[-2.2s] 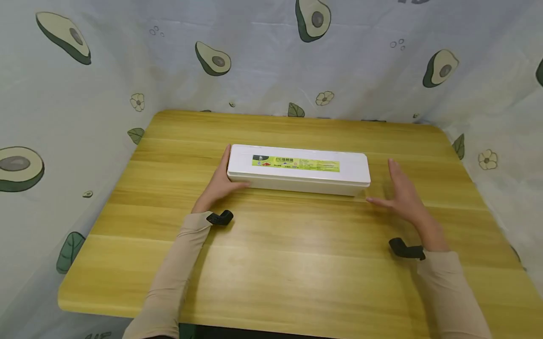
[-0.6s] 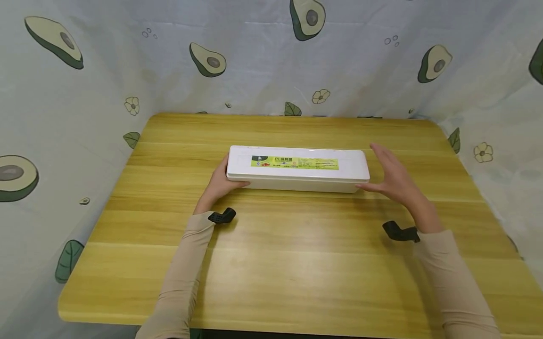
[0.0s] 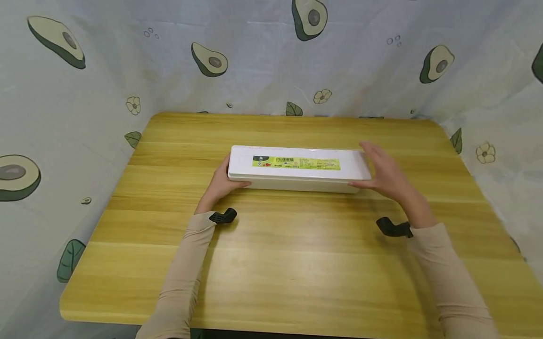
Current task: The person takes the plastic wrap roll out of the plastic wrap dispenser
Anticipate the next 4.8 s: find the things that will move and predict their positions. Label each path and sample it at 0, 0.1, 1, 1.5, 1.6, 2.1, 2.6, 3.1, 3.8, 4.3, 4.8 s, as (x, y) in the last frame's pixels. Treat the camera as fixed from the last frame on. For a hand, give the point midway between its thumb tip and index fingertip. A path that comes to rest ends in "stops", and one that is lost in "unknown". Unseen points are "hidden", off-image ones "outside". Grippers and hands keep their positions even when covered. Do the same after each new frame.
right hand: (366, 163) (363, 163) (351, 162) (342, 161) (341, 161) (331, 162) (324, 163) (317, 162) (308, 164) (303, 165) (300, 168)

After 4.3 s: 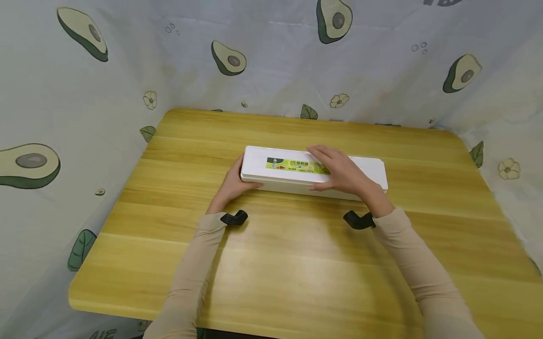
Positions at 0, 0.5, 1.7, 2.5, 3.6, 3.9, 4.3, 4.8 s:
white dispenser lid with green label: (314, 167) (314, 167) (318, 167) (323, 165) (341, 167) (346, 169) (352, 168) (362, 170)
right hand: (319, 170) (315, 172) (316, 169) (322, 169) (340, 170) (345, 170) (351, 169) (362, 170)

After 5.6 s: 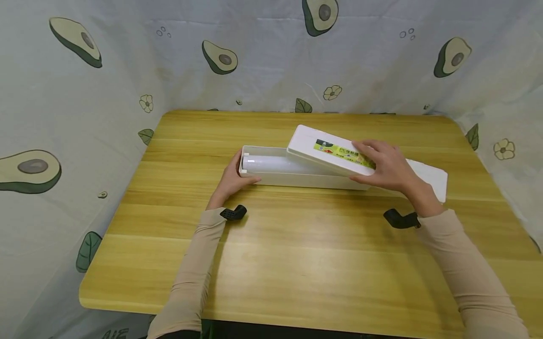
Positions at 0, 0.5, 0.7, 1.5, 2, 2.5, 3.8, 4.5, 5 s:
white dispenser lid with green label: (366, 160) (373, 162) (378, 162) (389, 162) (395, 163) (400, 164) (417, 164) (423, 165) (427, 165)
right hand: (364, 161) (371, 162) (375, 162) (387, 161) (392, 160) (398, 160) (415, 157) (423, 156) (429, 156)

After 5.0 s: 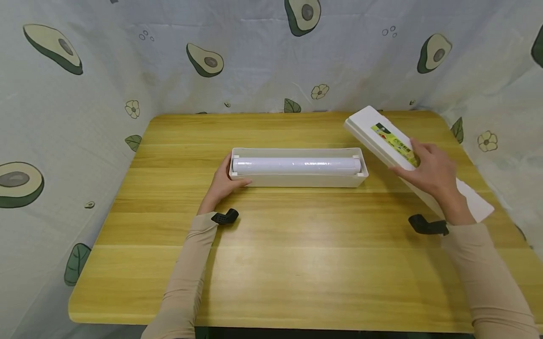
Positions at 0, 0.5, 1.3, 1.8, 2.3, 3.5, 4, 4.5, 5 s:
white dispenser lid with green label: (413, 160) (419, 162) (425, 165) (430, 169) (437, 171) (459, 178) (469, 183) (476, 188) (480, 191)
right hand: (414, 151) (419, 152) (428, 155) (434, 158) (440, 160) (465, 167) (475, 172) (483, 177) (486, 182)

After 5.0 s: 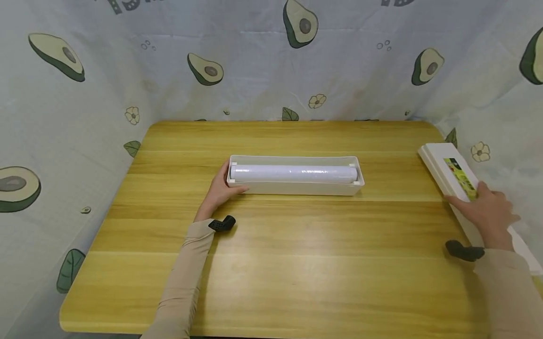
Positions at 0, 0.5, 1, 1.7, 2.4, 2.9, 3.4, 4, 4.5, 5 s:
right hand: (480, 191) (481, 193) (484, 197) (485, 199) (485, 198) (485, 198) (486, 187) (475, 178) (468, 173) (459, 171)

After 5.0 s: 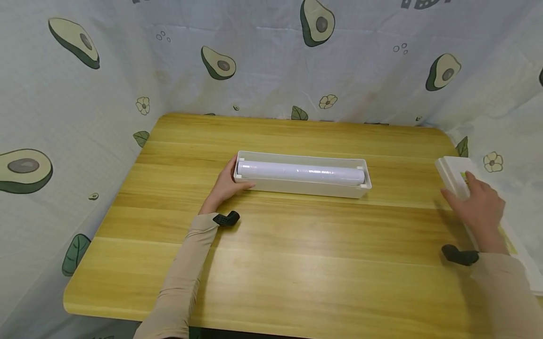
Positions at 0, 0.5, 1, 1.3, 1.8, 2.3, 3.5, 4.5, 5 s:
right hand: (470, 179) (463, 177) (453, 176) (449, 174) (442, 171) (436, 170) (424, 169) (415, 165) (410, 163)

